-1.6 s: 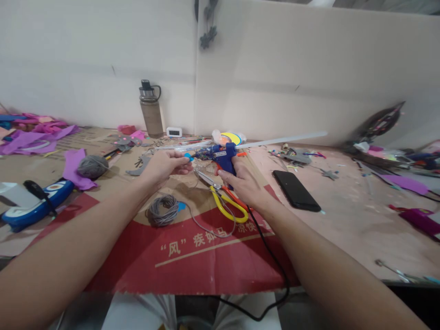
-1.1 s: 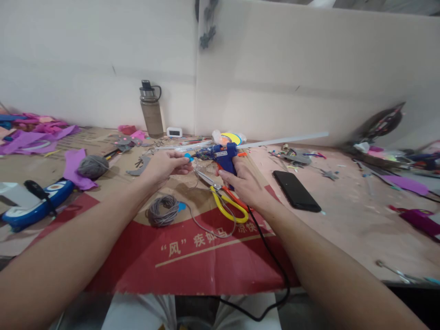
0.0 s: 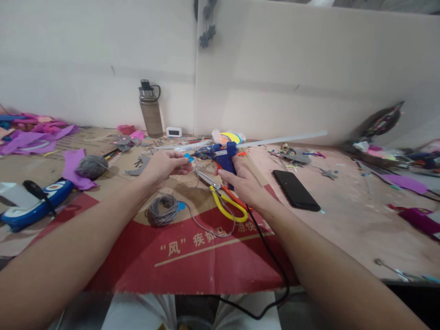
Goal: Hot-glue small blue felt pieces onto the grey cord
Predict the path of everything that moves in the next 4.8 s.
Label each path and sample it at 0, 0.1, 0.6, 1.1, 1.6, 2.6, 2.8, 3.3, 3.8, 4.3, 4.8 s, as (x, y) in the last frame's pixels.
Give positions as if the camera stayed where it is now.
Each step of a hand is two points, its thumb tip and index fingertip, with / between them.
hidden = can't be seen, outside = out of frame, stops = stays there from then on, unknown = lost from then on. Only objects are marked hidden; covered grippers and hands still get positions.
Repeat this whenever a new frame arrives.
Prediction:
blue hot glue gun: (225, 155) (224, 156) (227, 154) (234, 148) (237, 163) (246, 173) stops
small blue felt piece: (188, 157) (188, 156) (188, 157) (189, 160) (194, 159) (199, 162) (200, 164) (201, 165) (204, 167) stops
left hand: (191, 159)/(189, 161) (191, 159)/(189, 161) (190, 159)/(188, 160) (193, 163)/(189, 162) (196, 162)/(193, 162) (204, 166)/(204, 166) (205, 166)/(204, 167) (208, 166)/(203, 169) (212, 171)/(209, 172) (211, 173)/(210, 173) (212, 173)/(211, 175)
right hand: (219, 169)/(216, 162) (219, 169)/(216, 161) (221, 167)/(219, 165) (230, 160)/(230, 156) (232, 171)/(239, 170) (211, 170)/(197, 162) (211, 171)/(198, 164) (204, 171)/(212, 161) (210, 167)/(210, 167) (207, 168)/(211, 166) (208, 166)/(214, 167)

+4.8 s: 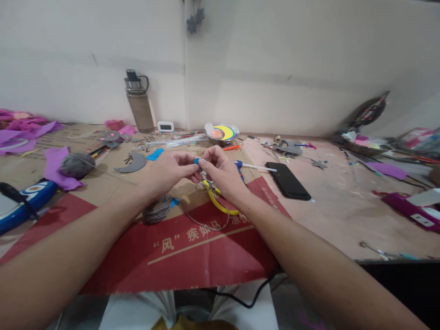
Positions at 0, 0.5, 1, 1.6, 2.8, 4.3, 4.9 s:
small blue felt piece: (197, 161) (198, 163) (198, 161) (199, 163) (198, 163) (192, 156) (123, 116)
left hand: (204, 168)/(204, 169) (205, 168)/(204, 170) (203, 166)/(202, 167) (205, 169)/(205, 170) (204, 159)/(201, 164) (195, 154)/(193, 158) (124, 113)/(120, 115)
right hand: (199, 161)/(206, 162) (200, 161)/(207, 161) (199, 163)/(205, 160) (201, 161)/(205, 161) (204, 160)/(205, 167) (198, 162)/(198, 164) (177, 168)/(169, 179)

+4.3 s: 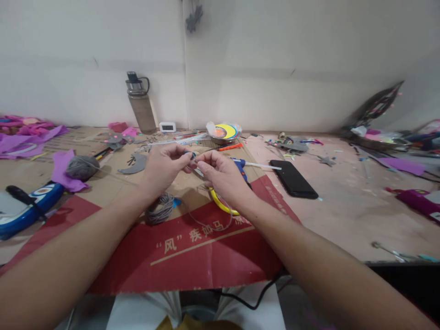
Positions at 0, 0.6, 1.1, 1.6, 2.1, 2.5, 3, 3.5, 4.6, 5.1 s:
blue hot glue gun: (239, 166) (239, 166) (230, 163) (239, 142) (210, 144) (210, 145) (208, 146) (207, 146) (227, 141) (230, 158)
small blue felt piece: (193, 156) (124, 118) (154, 131) (171, 138) (173, 140) (174, 142) (174, 143) (175, 143) (173, 141) (178, 142)
left hand: (195, 154)/(194, 158) (125, 115)/(120, 117) (153, 130)/(152, 132) (171, 135)/(173, 141) (172, 136)/(174, 144) (174, 138)/(176, 145) (175, 138)/(176, 145) (175, 138)/(176, 145) (172, 139)/(173, 145) (176, 142)/(176, 146)
right hand: (198, 162)/(199, 164) (176, 169)/(169, 180) (230, 166)/(236, 167) (233, 155)/(232, 147) (205, 161)/(203, 155) (205, 161)/(205, 154) (204, 163)/(203, 151) (203, 162)/(204, 148) (221, 151)/(225, 148) (230, 154)/(235, 154)

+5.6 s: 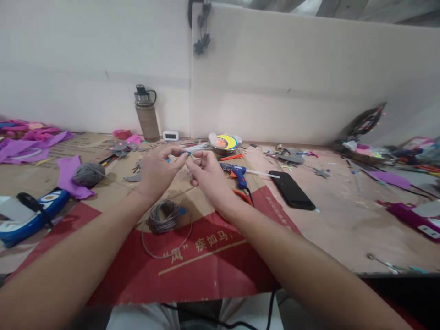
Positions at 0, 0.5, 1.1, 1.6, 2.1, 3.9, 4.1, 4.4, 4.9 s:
small blue felt piece: (188, 154) (193, 158) (194, 162) (197, 162) (196, 169) (147, 145) (144, 145) (143, 142) (178, 148)
coiled grey cord: (164, 216) (170, 214) (170, 214) (170, 214) (170, 214) (156, 223) (129, 243) (130, 239) (131, 238)
left hand: (184, 154)/(184, 155) (192, 156)/(191, 160) (194, 158)/(194, 161) (191, 153)/(196, 163) (197, 166)/(197, 168) (148, 143)/(145, 144) (145, 143)/(143, 144) (145, 137)/(143, 139) (180, 150)/(176, 149)
right hand: (187, 161)/(195, 155) (199, 157)/(200, 163) (197, 158)/(198, 162) (203, 160)/(205, 163) (199, 164)/(201, 167) unknown

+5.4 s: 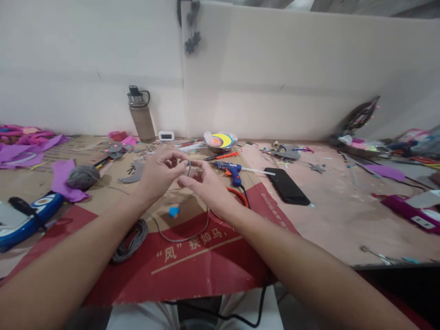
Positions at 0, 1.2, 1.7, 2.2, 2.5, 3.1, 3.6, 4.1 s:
blue hot glue gun: (232, 171) (232, 168) (227, 154) (216, 149) (213, 149) (212, 151) (211, 152) (208, 156)
small blue felt piece: (188, 164) (165, 147) (169, 152) (173, 154) (173, 154) (173, 155) (174, 154) (177, 156)
left hand: (185, 162)/(187, 162) (165, 146)/(161, 147) (169, 150)/(163, 155) (172, 152)/(169, 156) (173, 152)/(168, 157) (173, 152)/(169, 157) (175, 153)/(169, 159) (176, 153)/(172, 160)
right hand: (182, 175)/(188, 166) (230, 173)/(231, 176) (225, 166)/(226, 161) (213, 164)/(215, 158) (211, 163)/(211, 156) unknown

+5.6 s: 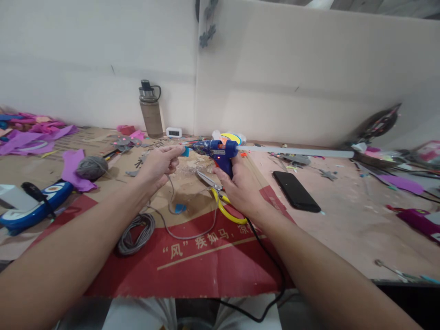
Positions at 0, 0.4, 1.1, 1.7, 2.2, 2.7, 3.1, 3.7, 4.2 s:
blue hot glue gun: (221, 153) (222, 152) (223, 151) (221, 153) (224, 158) (222, 165) (228, 171) hidden hidden
small blue felt piece: (186, 151) (185, 150) (184, 150) (184, 150) (186, 152) (190, 153) (193, 156) stops
left hand: (186, 149)/(179, 154) (184, 149)/(178, 154) (185, 149)/(178, 154) (183, 148)/(178, 152) (186, 148)/(183, 153) (190, 150)/(187, 155) (191, 154)/(192, 156) stops
right hand: (217, 167)/(215, 154) (217, 167)/(216, 155) (218, 164)/(217, 159) (217, 168)/(215, 157) (220, 165)/(223, 169) (220, 169)/(224, 172) (191, 165)/(200, 154) (201, 157)/(202, 160) (201, 155)/(203, 162)

